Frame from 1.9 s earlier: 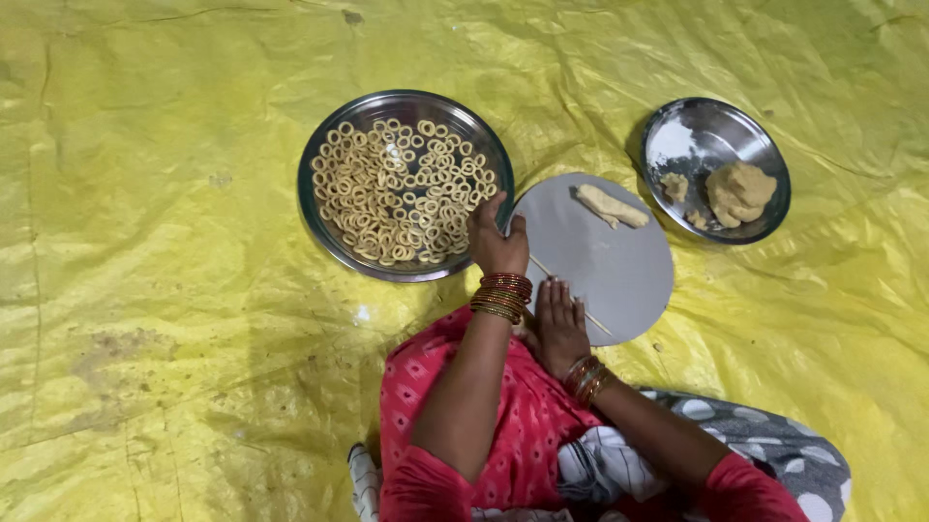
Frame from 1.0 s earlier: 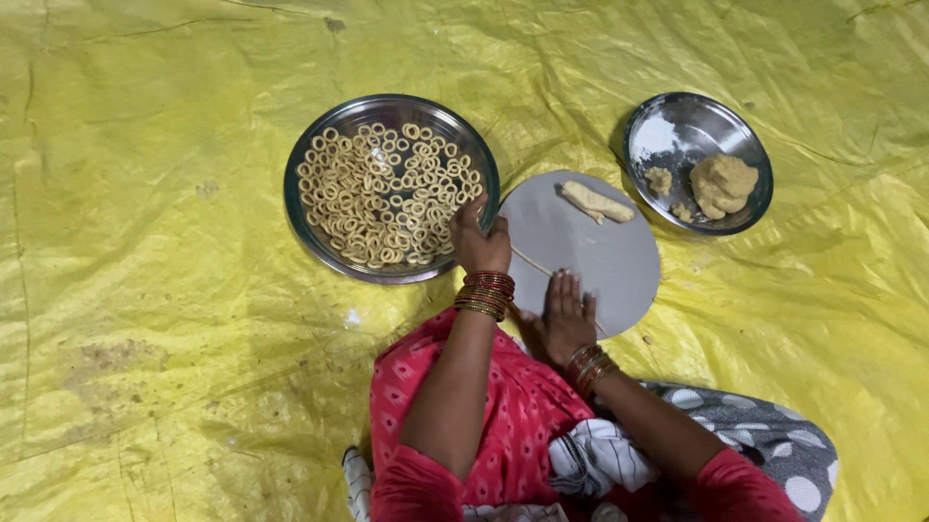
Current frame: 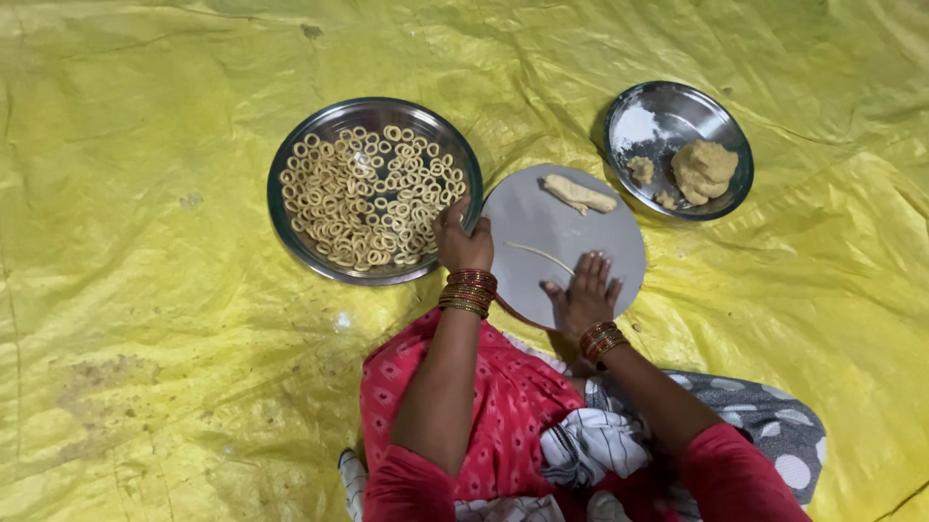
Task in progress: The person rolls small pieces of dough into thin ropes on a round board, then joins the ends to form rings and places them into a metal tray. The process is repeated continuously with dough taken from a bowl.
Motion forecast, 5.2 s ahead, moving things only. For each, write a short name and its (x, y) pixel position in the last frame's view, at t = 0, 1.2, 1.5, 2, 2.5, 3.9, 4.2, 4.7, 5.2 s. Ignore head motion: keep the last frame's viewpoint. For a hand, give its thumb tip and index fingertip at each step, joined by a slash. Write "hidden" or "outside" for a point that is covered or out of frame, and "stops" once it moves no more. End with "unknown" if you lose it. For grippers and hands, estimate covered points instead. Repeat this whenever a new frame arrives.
thin dough rope: (563, 265) (553, 265) (552, 255) (544, 254) (541, 285) stops
small dough ring: hidden hidden hidden hidden hidden hidden (525, 283) (527, 284) (469, 239)
left hand: (483, 220)/(465, 201) (493, 264)/(494, 241) (500, 247)/(507, 223) (504, 246)/(508, 241) (518, 276)/(516, 268) (536, 286)/(547, 256) (530, 288)/(524, 259) (531, 290)/(525, 270) (447, 238)/(449, 235)
right hand: (543, 281)/(589, 252) (549, 298)/(584, 268) (571, 286)/(604, 261) (582, 274)/(594, 252) (528, 301)/(517, 286) (548, 291)/(538, 286) (559, 280)/(548, 271) stops

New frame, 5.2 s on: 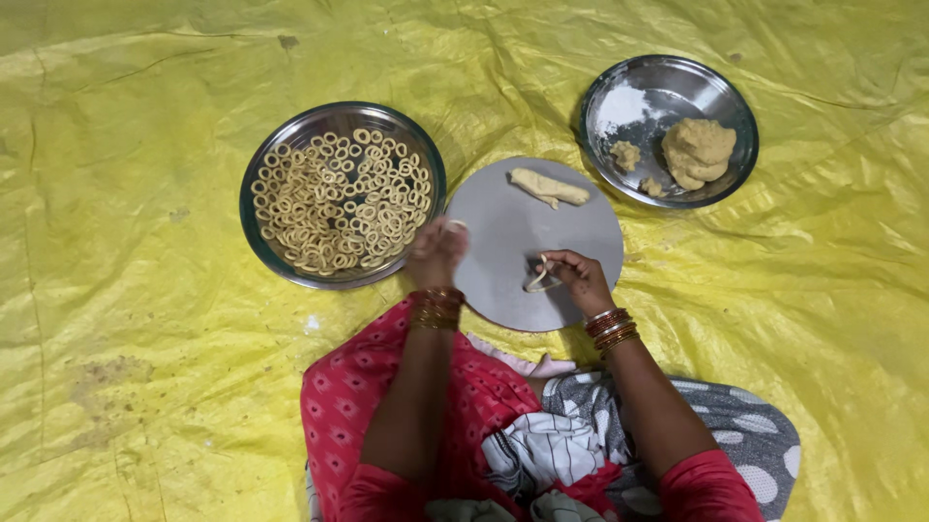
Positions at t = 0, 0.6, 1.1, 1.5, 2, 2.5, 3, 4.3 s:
thin dough rope: (540, 276) (530, 275) (518, 279) (531, 273) (529, 270) (532, 270) stops
small dough ring: hidden hidden hidden hidden hidden (528, 263) (517, 261) (367, 216)
left hand: (436, 227)/(435, 224) (490, 251)/(487, 234) (513, 270)/(514, 266) (511, 275)/(514, 268) (523, 265)/(522, 238) (521, 267)/(533, 238) (515, 265)/(521, 231) (388, 221)/(359, 204)
right hand: (552, 265)/(542, 255) (539, 271)/(532, 263) (519, 291)/(523, 255) (541, 271)/(536, 259) (530, 284)/(528, 275) (532, 278)/(526, 275) (537, 275)/(529, 269) (541, 270)/(534, 261)

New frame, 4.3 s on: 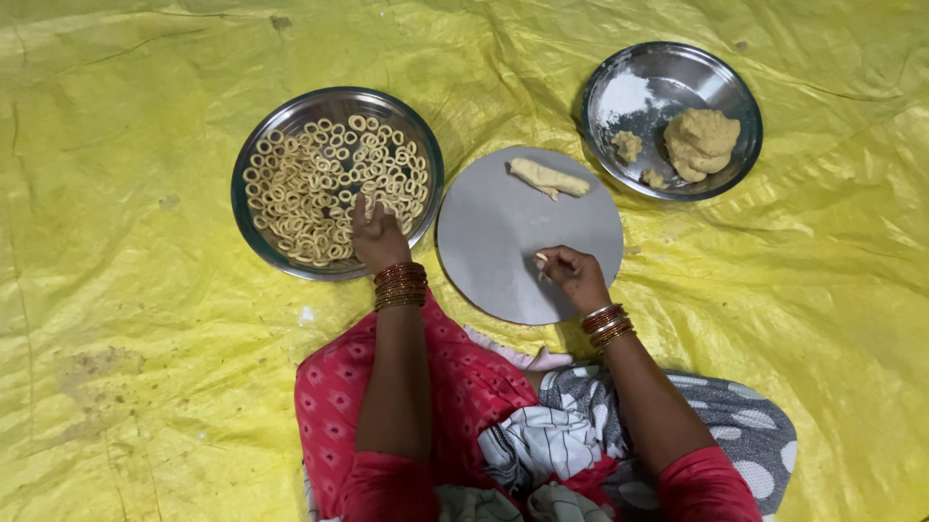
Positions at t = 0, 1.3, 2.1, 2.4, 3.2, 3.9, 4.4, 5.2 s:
thin dough rope: (541, 260) (545, 259) (539, 256) (541, 257) (564, 248) (559, 250) (555, 251) (554, 256)
small dough ring: hidden hidden hidden hidden (522, 242) (526, 255) (392, 206) hidden
left hand: (390, 213)/(361, 196) (525, 260)/(528, 248) (530, 257)/(538, 242) (532, 259)/(543, 244) (512, 244)/(510, 225) (530, 257)/(521, 238) (404, 208)/(387, 201) (513, 256)/(506, 238)
right hand: (545, 264)/(538, 255) (563, 254)/(562, 247) (547, 262)/(539, 259) (548, 263)/(541, 259) (574, 246)/(569, 242) (569, 249)/(564, 241) (563, 254)/(557, 247) (560, 257)/(562, 236)

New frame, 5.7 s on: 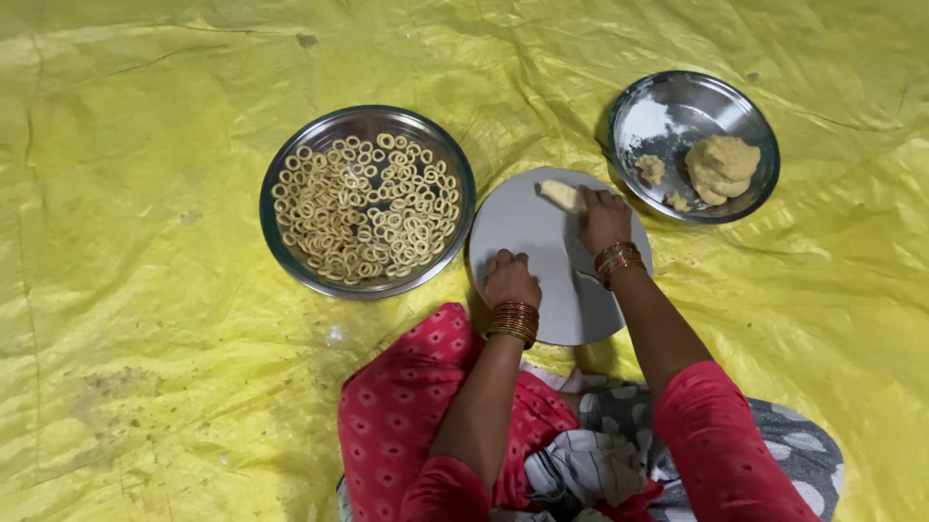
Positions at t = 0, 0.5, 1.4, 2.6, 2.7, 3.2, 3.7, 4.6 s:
thick dough log: (572, 199) (554, 255) (580, 183) stops
dough rope: hidden hidden (547, 250) (557, 284) (559, 288) (569, 278) (580, 268) (566, 285)
left hand: (535, 280)/(523, 260) (554, 250)/(523, 220) (549, 256)/(536, 222) (502, 291)/(488, 247) (498, 288)/(488, 243) (495, 284)/(493, 247) (500, 294)/(498, 247) (501, 306)/(500, 241)
right hand: (584, 217)/(581, 184) (572, 258)/(566, 251) (566, 249)/(565, 216) (521, 307)/(558, 280) (534, 309)/(564, 278) (550, 232)/(600, 213) (537, 251)/(589, 234) (528, 314)/(578, 287)

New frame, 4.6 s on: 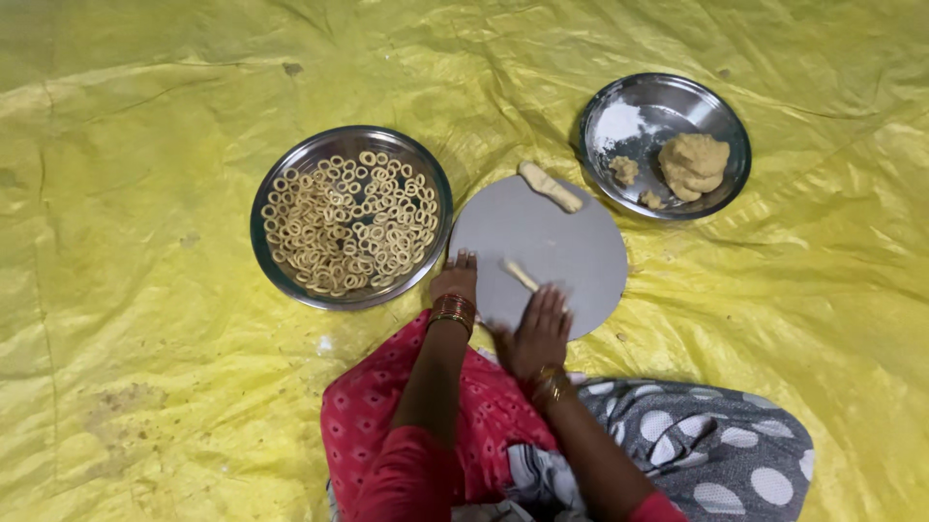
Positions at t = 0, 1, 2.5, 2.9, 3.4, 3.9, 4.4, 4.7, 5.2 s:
dough rope: (534, 287) (533, 280) (541, 261) (522, 296) (528, 294) (567, 285) (577, 272) (550, 281) (537, 302)
short dough strip: hidden hidden hidden hidden hidden (506, 242) (513, 207) stops
left hand: (478, 312)/(473, 249) (468, 273)/(471, 249) (465, 289)/(461, 236) (464, 291)/(469, 235) (517, 284)/(523, 282) (495, 221)/(495, 214) (502, 217)/(474, 191) (479, 271)/(467, 244) (468, 316)/(462, 256)
right hand: (498, 318)/(547, 288) (491, 295)/(525, 260) (490, 234)/(510, 202) (479, 320)/(476, 284) (532, 304)/(532, 294) (580, 275)/(575, 264) (578, 271)/(570, 265) (554, 287)/(554, 273) (498, 261)/(543, 231)

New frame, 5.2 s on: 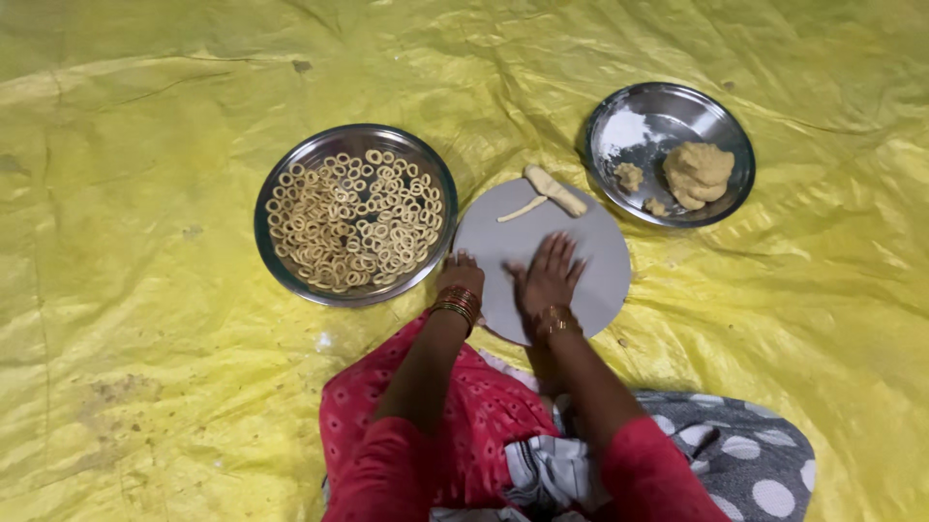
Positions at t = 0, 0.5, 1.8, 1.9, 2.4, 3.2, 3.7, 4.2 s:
dough rope: (549, 302) (535, 322) (536, 295) (536, 293) (563, 297) (555, 264) (558, 265) (562, 293)
left hand: (476, 314)/(472, 254) (473, 306)/(476, 259) (477, 277)/(477, 264) stops
right hand: (511, 260)/(556, 231) (515, 352)/(545, 303) (513, 260)/(543, 215) (518, 299)/(540, 252) (571, 302)/(567, 292) (499, 271)/(529, 222) (511, 285)/(532, 232) (525, 350)/(544, 291)

